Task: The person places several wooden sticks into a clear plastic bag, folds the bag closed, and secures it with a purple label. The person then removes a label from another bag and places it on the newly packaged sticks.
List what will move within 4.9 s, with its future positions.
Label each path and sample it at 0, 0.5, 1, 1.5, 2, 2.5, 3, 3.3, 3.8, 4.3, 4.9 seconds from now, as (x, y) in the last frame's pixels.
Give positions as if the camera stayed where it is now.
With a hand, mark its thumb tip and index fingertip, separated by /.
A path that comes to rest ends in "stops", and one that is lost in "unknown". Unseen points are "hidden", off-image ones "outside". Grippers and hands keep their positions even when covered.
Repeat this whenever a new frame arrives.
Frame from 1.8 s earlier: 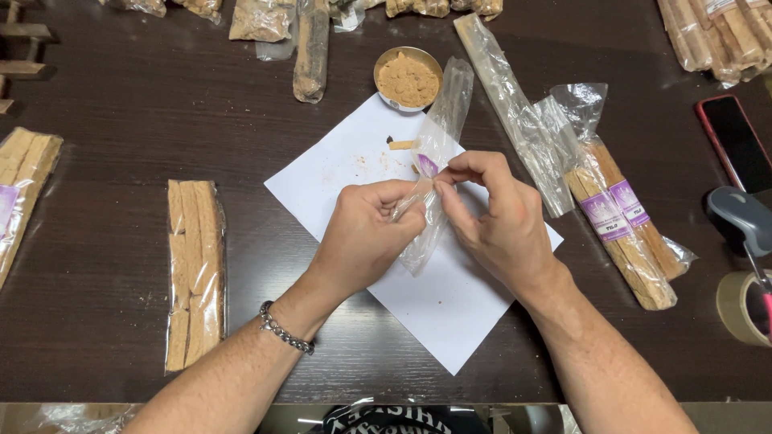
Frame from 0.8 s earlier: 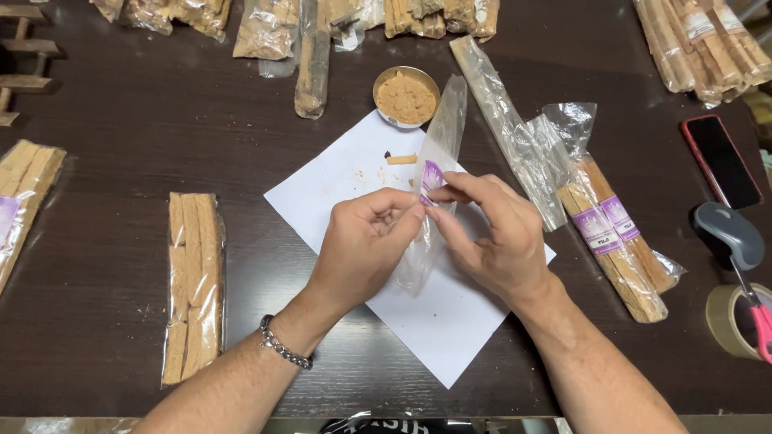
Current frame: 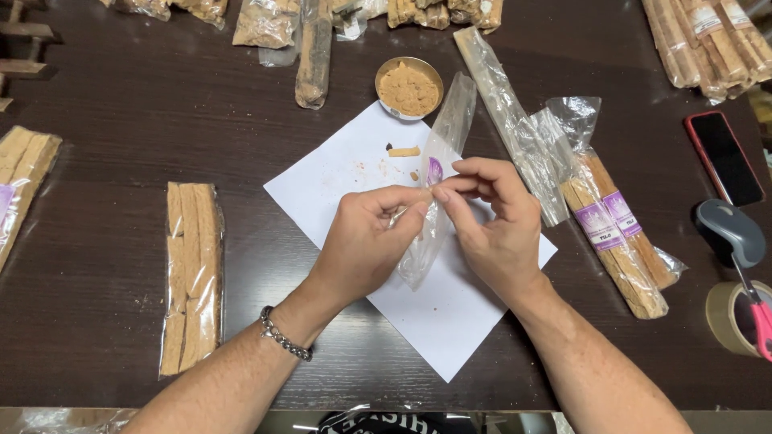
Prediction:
empty clear plastic bag: (437, 181) (435, 176) (434, 168) (439, 164) (455, 158) (463, 167) (462, 171) (468, 171) (465, 174) (459, 176) (449, 175)
purple label: (434, 172) (433, 170) (435, 161) (440, 159) (442, 157) (441, 170) (439, 177) (445, 174) (446, 176) (440, 176) (435, 178)
left hand: (423, 204)/(442, 197) (415, 198)/(435, 189) (435, 212)/(440, 189) (424, 203)/(437, 187) (432, 208)/(408, 165) (430, 199)/(432, 166) (424, 199)/(427, 173) (423, 197)/(415, 169) (424, 197)/(401, 168) (420, 196)/(398, 171) (423, 196)/(395, 172)
right hand: (441, 188)/(455, 164) (440, 185)/(459, 157) (438, 185)/(451, 162) (449, 180)/(459, 163) (436, 186)/(436, 190) (426, 203)/(441, 225) (431, 209)/(450, 236) (430, 207)/(445, 234) (431, 207)/(438, 226) (425, 205)/(426, 213) (434, 206)/(433, 215)

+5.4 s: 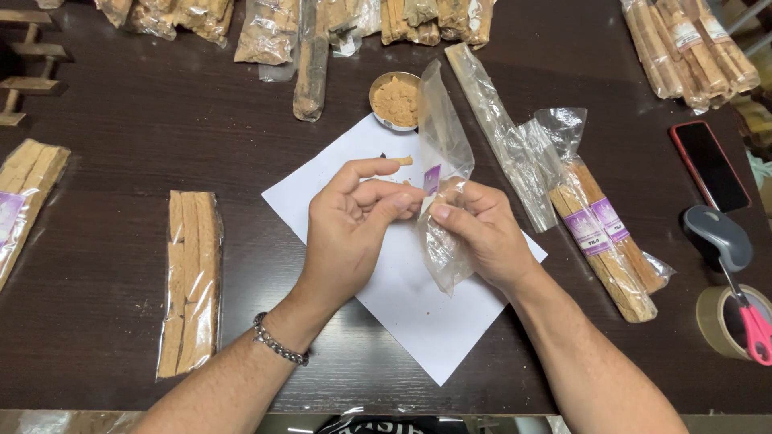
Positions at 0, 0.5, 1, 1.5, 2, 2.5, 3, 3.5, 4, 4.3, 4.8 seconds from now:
empty clear plastic bag: (443, 178) (442, 181) (437, 184) (435, 191) (437, 151) (415, 146) (423, 191) (414, 188) (411, 191) (413, 187) (413, 177)
purple label: (431, 182) (429, 183) (425, 190) (427, 196) (431, 180) (413, 166) (420, 183) (411, 190) (419, 199) (418, 195) (419, 181)
left hand: (409, 195)/(399, 171) (422, 205)/(431, 212) (415, 204)/(424, 220) (417, 208)/(426, 227) (390, 181)/(404, 190) (413, 202)/(415, 195) (443, 230)/(440, 229) (417, 221)/(426, 216) (422, 227)/(431, 228) (420, 225)/(415, 240) (430, 216)/(427, 203)
right hand: (432, 208)/(431, 215) (422, 218)/(424, 217) (420, 220)/(425, 224) (425, 225)/(432, 231) (439, 204)/(440, 180) (441, 192)/(475, 136) (426, 205)/(421, 199) (429, 200)/(422, 206) (433, 207)/(422, 205) (418, 222)/(420, 198) (430, 206)/(423, 204)

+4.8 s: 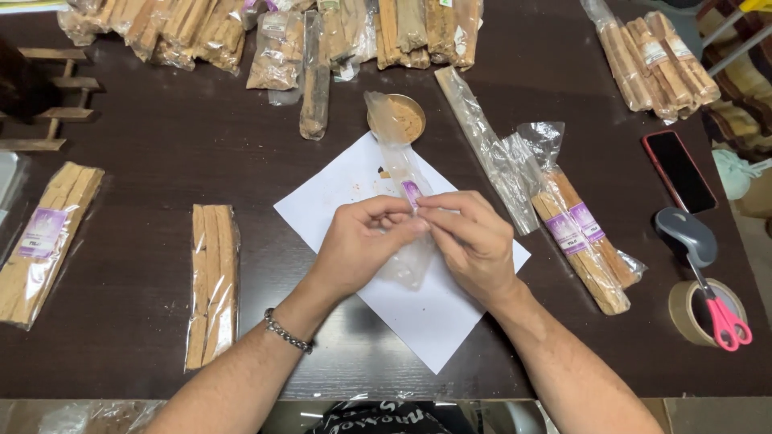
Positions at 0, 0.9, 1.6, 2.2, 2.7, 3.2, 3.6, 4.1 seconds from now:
empty clear plastic bag: (407, 190) (423, 195) (415, 196) (412, 206) (411, 207) (415, 198) (415, 204) (415, 206)
left hand: (422, 224)/(420, 212) (427, 239)/(422, 204) (410, 211)/(418, 218) (414, 218)/(424, 221) (409, 221)/(423, 225) (404, 222)/(414, 225) (419, 219)/(426, 225) (414, 217)/(428, 225)
right hand: (421, 216)/(415, 214) (417, 218)/(414, 214) (417, 217)/(420, 200) (421, 212)/(416, 216) (423, 210)/(418, 218) (411, 230)/(415, 199) (420, 214)/(413, 212) (423, 210)/(418, 215)

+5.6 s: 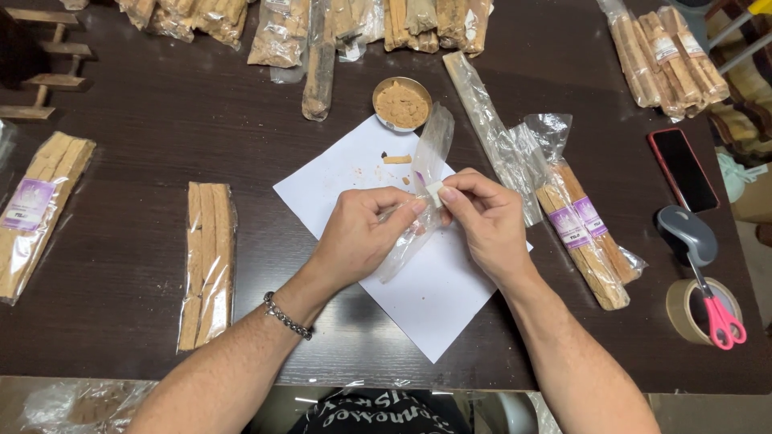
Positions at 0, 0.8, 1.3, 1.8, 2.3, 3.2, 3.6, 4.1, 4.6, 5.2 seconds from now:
empty clear plastic bag: (422, 190) (423, 192) (426, 188) (417, 182) (400, 194) (396, 198) (396, 194) (404, 195) (408, 195) (411, 196)
purple label: (429, 189) (433, 189) (432, 182) (418, 186) (428, 205) (429, 208) (430, 208) (432, 206) (434, 204) (437, 202)
left hand: (419, 199)/(432, 209) (417, 203)/(429, 210) (420, 212)/(425, 214) (434, 228)/(423, 219) (424, 208)/(423, 227) (428, 210)/(429, 227) (427, 212)/(429, 227) (428, 210)/(430, 228) (423, 214)/(431, 226) (422, 215)/(430, 225)
right hand: (442, 189)/(435, 192) (447, 186)/(440, 189) (438, 193)/(434, 197) (432, 201)/(418, 199) (444, 198)/(416, 198) (431, 201)/(425, 204) (434, 199)/(429, 202) (436, 197)/(431, 200) (442, 192)/(437, 195) (444, 189)/(438, 192)

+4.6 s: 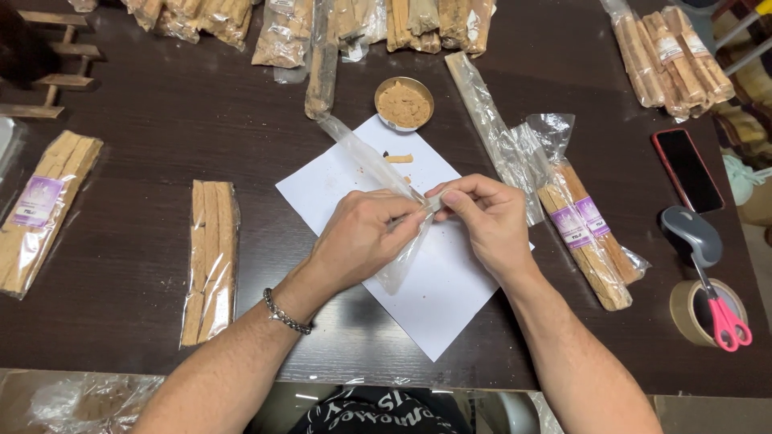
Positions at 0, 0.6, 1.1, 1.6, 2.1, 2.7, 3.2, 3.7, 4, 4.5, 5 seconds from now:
empty clear plastic bag: (408, 194) (411, 195) (416, 194) (418, 196) (418, 194) (421, 191) (428, 188) (435, 186) (437, 186) stops
purple label: (434, 203) (437, 201) (440, 200) (442, 198) (444, 197) (448, 194) (451, 192) (454, 190) (456, 190) stops
right hand: (442, 191)/(437, 194) (444, 188)/(438, 191) (447, 186)/(442, 188) (451, 183)/(446, 184) (455, 181)/(449, 183) (457, 177)/(452, 180) (462, 175)/(456, 177) (465, 173)/(459, 176) (467, 171)/(462, 174) (470, 169)/(465, 172) (474, 166)/(469, 169)

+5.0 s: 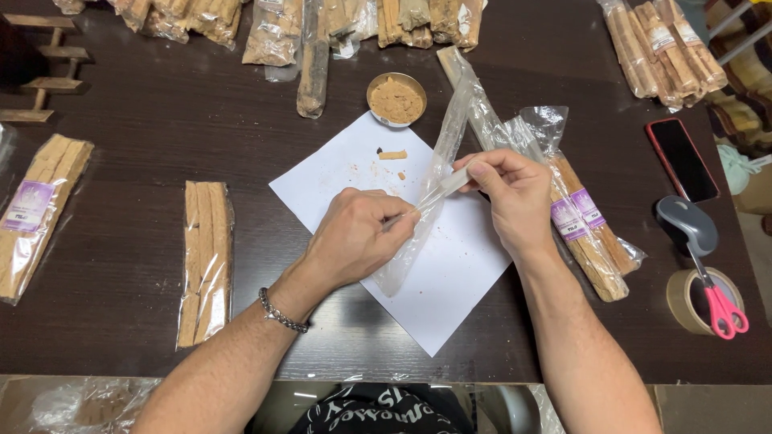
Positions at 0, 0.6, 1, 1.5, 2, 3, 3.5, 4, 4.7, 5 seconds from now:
empty clear plastic bag: (435, 181) (437, 184) (436, 184) (434, 187) (428, 188) (405, 152) (393, 160) stops
purple label: (455, 181) (456, 180) (459, 178) (462, 177) (466, 174) (437, 199) (178, 217) (200, 280) (198, 271) (203, 268)
left hand: (412, 211)/(415, 227) (410, 213)/(414, 229) (410, 214)/(413, 231) (412, 215)/(415, 230) (410, 214)/(414, 227) (426, 196)/(422, 234) (164, 228)/(184, 249) (177, 283)/(189, 303) (180, 268)/(193, 290) (183, 274)/(193, 295)
right hand: (468, 160)/(463, 162) (470, 158)/(466, 160) (472, 157)/(467, 159) (476, 155)/(471, 157) (480, 151)/(475, 155) (446, 214)/(458, 228) (401, 249)/(414, 236) (303, 337)/(285, 286) (252, 372)/(205, 272) (252, 370)/(203, 285)

